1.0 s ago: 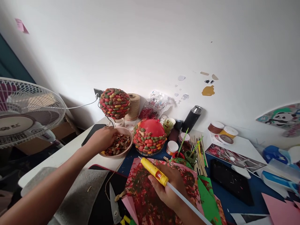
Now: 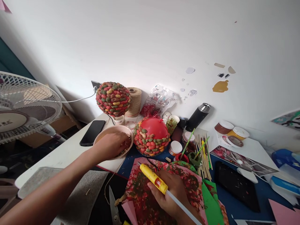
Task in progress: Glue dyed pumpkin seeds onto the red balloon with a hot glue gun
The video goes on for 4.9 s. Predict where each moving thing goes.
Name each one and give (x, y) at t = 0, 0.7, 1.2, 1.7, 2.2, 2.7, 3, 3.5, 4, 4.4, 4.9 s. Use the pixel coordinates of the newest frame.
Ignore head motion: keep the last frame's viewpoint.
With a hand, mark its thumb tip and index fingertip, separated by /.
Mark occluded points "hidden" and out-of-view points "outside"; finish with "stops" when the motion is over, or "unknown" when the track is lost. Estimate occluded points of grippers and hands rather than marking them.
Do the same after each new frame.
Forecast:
yellow hot glue gun: (155, 179) (151, 179) (151, 179) (157, 176) (176, 164) (184, 162) (184, 162) (190, 161) (190, 161) (184, 165) (178, 167)
green dyed pumpkin seed: hidden hidden hidden (128, 151) (162, 182) (168, 184) (167, 188) (176, 211) (166, 149) (150, 144) (153, 146)
left hand: (128, 143)/(128, 145) (129, 140)/(127, 141) (127, 140)/(123, 138) (130, 152)/(127, 148) (164, 186)/(161, 180) (167, 187)/(168, 183) (165, 190)/(167, 188) (179, 219)/(177, 215) (169, 154)/(162, 147) (153, 149)/(146, 141) (151, 148)/(150, 144)
right hand: (151, 181)/(154, 184) (146, 183)/(151, 182) (146, 183)/(148, 181) (152, 179)/(153, 183) (175, 167)/(164, 172) (187, 166)/(167, 164) (187, 165)/(166, 164) (193, 163)/(172, 161) (192, 162)/(173, 163) (182, 167)/(167, 168) (175, 171)/(165, 173)

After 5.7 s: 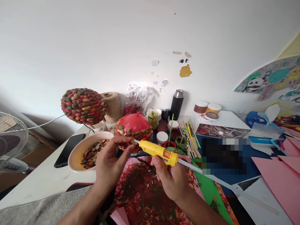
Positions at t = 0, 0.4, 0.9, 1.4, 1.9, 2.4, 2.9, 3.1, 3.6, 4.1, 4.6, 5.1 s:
right hand: (153, 155)/(151, 166) (153, 155)/(150, 166) (153, 155)/(152, 167) (153, 155)/(153, 168) (153, 154)/(153, 168) (154, 154)/(154, 169) (153, 154)/(154, 171) (153, 154)/(154, 170) (153, 155)/(153, 170) (153, 155)/(154, 172) (153, 154)/(154, 170) (154, 154)/(155, 169)

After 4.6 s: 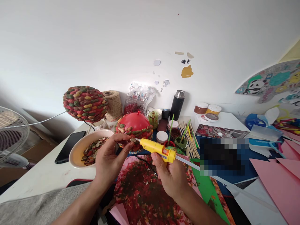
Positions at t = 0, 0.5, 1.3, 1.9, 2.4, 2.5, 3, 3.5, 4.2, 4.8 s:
green dyed pumpkin seed: (133, 140) (132, 140) (132, 139) (131, 140) (131, 140) (131, 140) (131, 141) (131, 141) (131, 139) (110, 130)
left hand: (131, 143)/(128, 140) (129, 143)/(128, 140) (129, 142)/(128, 140) (129, 142)/(127, 140) (129, 142)/(128, 141) (129, 142)/(128, 141) (129, 142)/(127, 141) (129, 142)/(127, 141) (128, 142)/(127, 141) (112, 131)/(104, 131)
right hand: (154, 152)/(154, 168) (154, 152)/(154, 167) (154, 153)/(152, 164) (152, 153)/(152, 164) (152, 155)/(152, 165) (152, 155)/(151, 165) (151, 155)/(149, 164) (151, 155)/(150, 165) (152, 153)/(153, 165) (155, 149)/(155, 161)

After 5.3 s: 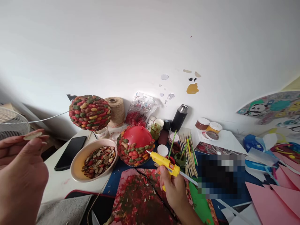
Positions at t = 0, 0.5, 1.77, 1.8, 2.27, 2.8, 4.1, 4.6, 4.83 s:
yellow hot glue gun: (165, 163) (167, 163) (158, 171) (158, 171) (153, 175) (153, 176) hidden (153, 179) (153, 179)
green dyed pumpkin seed: (33, 135) (127, 146) hidden hidden hidden hidden hidden hidden hidden
left hand: (49, 140)/(30, 143) (125, 148)/(126, 147) (138, 146)/(142, 145) (137, 146)/(141, 145) (137, 143)/(139, 145) (136, 146)/(137, 144) outside unknown
right hand: (162, 166)/(158, 174) (164, 165)/(158, 172) (155, 173)/(150, 176) (154, 173)/(149, 176) (149, 177)/(149, 186) (150, 178)/(147, 186) unknown

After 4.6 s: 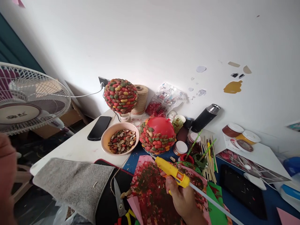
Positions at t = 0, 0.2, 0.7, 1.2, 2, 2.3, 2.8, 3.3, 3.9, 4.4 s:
yellow hot glue gun: (172, 171) (172, 171) (171, 173) (167, 176) (158, 180) (156, 181) (156, 181) (155, 182) (171, 173) (185, 166)
red dyed pumpkin seed: hidden hidden hidden hidden hidden hidden hidden hidden (144, 158) (174, 164)
right hand: (167, 175)/(161, 176) (167, 175)/(160, 175) (165, 176)/(159, 176) (160, 179)/(157, 181) (154, 184)/(155, 186) (153, 185)/(155, 187) (153, 186)/(154, 186) (151, 186)/(156, 188) (166, 177)/(161, 180) (176, 169)/(169, 166)

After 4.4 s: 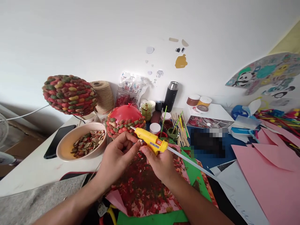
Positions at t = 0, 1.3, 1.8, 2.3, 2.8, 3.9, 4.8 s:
yellow hot glue gun: (152, 140) (156, 135) (155, 137) (150, 140) (148, 143) (149, 142) (152, 139)
red dyed pumpkin seed: (141, 142) hidden (144, 146) (139, 146) (141, 147) (140, 148) (139, 153)
left hand: (143, 144)/(136, 146) (153, 194)/(167, 192) (146, 145)/(145, 144) (137, 149)/(137, 150) (142, 150)/(141, 146) (139, 147)/(141, 147) (139, 152)/(139, 150)
right hand: (141, 145)/(140, 147) (147, 140)/(147, 144) (145, 142)/(146, 146) (141, 145)/(143, 148) (142, 147)/(144, 153) (139, 146)/(143, 155) (145, 142)/(143, 151)

